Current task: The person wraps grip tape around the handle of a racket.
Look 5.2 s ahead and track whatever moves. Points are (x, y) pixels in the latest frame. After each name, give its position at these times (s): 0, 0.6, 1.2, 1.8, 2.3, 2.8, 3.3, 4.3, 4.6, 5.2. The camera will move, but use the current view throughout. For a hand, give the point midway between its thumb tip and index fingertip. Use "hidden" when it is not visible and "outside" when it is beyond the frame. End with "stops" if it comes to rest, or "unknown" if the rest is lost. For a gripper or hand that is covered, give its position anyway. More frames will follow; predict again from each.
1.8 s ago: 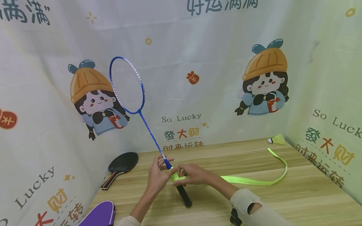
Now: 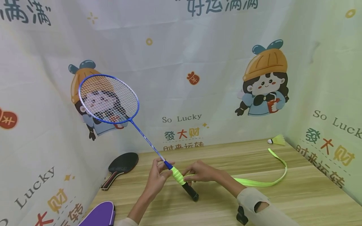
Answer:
blue badminton racket: (141, 132) (147, 128) (151, 127) (153, 126) (150, 127) (149, 127) (147, 127) (146, 124) (145, 126) (148, 123)
neon green grip tape: (237, 180) (232, 178) (228, 180) (234, 177) (227, 175) (228, 179) (224, 177) (231, 178) (229, 178) (188, 180)
right hand: (179, 175) (178, 176) (174, 178) (180, 178) (176, 179) (174, 182) (175, 179) stops

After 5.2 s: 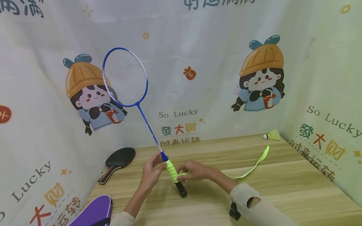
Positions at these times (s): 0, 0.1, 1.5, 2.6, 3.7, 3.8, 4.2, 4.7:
neon green grip tape: (184, 175) (183, 175) (181, 176) (179, 181) stops

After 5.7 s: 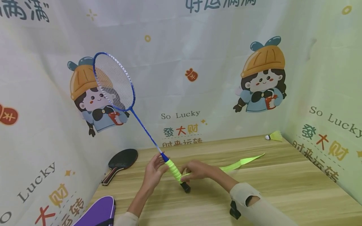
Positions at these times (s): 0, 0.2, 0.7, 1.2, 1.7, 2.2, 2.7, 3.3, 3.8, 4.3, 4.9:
blue badminton racket: (139, 121) (143, 119) (145, 118) (144, 120) (144, 120) (147, 120) (144, 121) (142, 123) (140, 124) (142, 124) (136, 125)
neon green grip tape: (181, 176) (180, 176) (180, 177) (178, 178) (178, 179) (178, 179) (176, 178) (175, 178) (174, 178) (174, 179) (171, 180)

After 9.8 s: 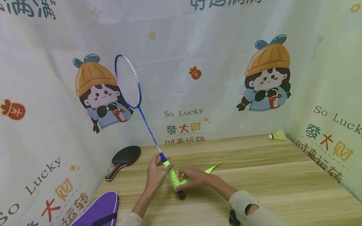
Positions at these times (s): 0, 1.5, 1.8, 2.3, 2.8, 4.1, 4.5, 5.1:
blue badminton racket: (145, 121) (144, 118) (144, 118) (142, 119) (142, 119) (149, 118) (147, 119) (153, 117)

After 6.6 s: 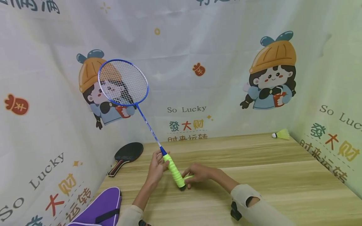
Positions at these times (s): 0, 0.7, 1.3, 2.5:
blue badminton racket: (144, 117) (145, 116) (143, 113) (145, 109)

